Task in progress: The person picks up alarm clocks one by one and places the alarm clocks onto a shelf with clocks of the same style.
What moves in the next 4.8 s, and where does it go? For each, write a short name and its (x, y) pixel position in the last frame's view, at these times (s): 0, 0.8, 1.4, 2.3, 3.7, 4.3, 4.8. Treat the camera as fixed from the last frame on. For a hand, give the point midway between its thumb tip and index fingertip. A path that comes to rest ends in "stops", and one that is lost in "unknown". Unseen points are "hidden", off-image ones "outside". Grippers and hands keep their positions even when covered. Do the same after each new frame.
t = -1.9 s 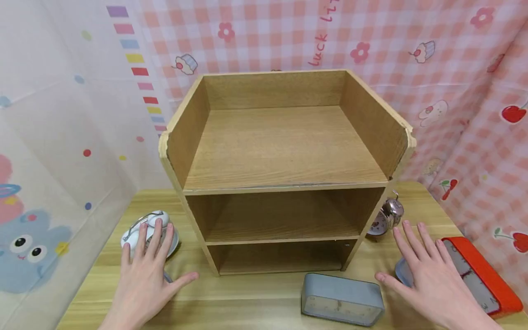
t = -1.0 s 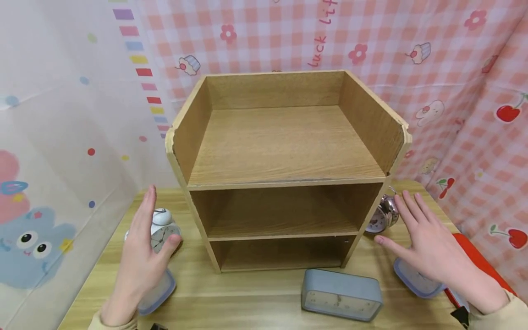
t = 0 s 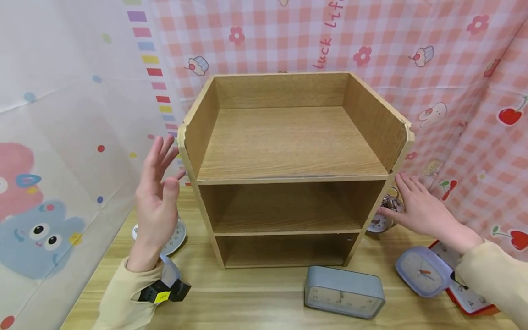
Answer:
silver twin-bell alarm clock: (384, 214) (384, 214) (385, 214) (386, 216) (409, 199) (425, 204) (442, 218)
left hand: (173, 155) (184, 131) (190, 132) stops
right hand: (379, 191) (374, 194) (377, 209) (376, 205) (412, 196) (432, 196) (452, 204)

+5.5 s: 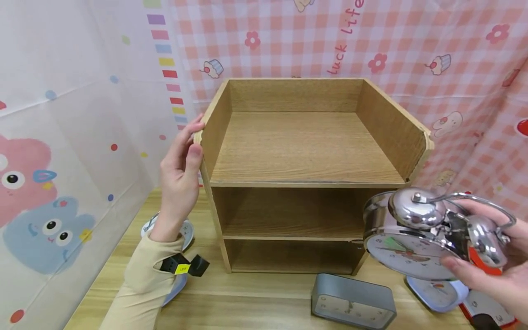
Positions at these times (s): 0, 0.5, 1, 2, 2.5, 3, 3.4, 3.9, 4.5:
silver twin-bell alarm clock: (422, 234) (377, 214) (338, 172) (279, 131) (265, 121) (256, 118) (256, 119) (249, 121) (248, 120)
right hand: (438, 226) (397, 211) (354, 167) (285, 121) (272, 113) (265, 111) (265, 111) (258, 112) (259, 114)

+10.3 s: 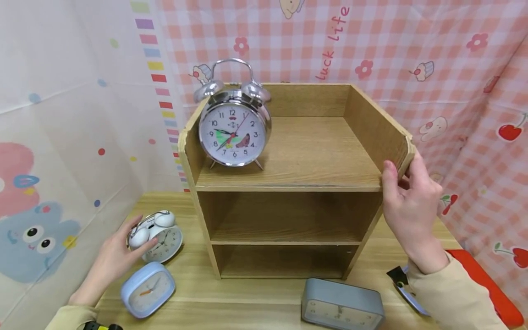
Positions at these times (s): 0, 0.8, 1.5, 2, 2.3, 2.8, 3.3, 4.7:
white twin-bell alarm clock: (158, 238) (158, 238) (158, 238) (155, 233) (149, 228) (143, 228) (140, 231) (172, 248)
left hand: (154, 224) (156, 227) (155, 230) (152, 226) (145, 222) (138, 221) (134, 225) (164, 242)

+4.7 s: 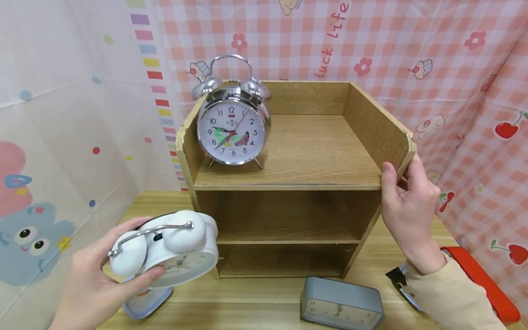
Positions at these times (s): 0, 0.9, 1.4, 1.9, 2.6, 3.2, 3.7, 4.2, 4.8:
white twin-bell alarm clock: (171, 249) (238, 239) (279, 229) (314, 190) (337, 134) (348, 126) (349, 131) stops
left hand: (162, 243) (230, 232) (272, 222) (301, 186) (326, 124) (339, 111) (342, 114) (340, 112) (339, 105)

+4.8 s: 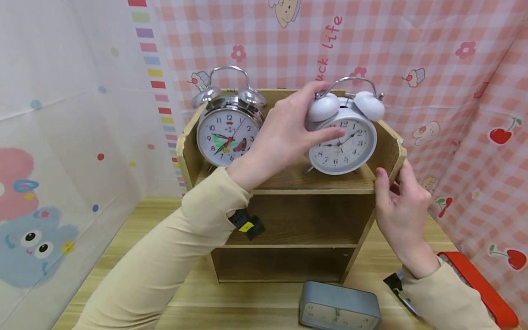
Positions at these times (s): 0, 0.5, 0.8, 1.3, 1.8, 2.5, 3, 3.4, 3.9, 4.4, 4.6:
left hand: (332, 112) (337, 110) (338, 109) (337, 108) (337, 103) (328, 96) (288, 147) (260, 160) (215, 189) (163, 211) (157, 222)

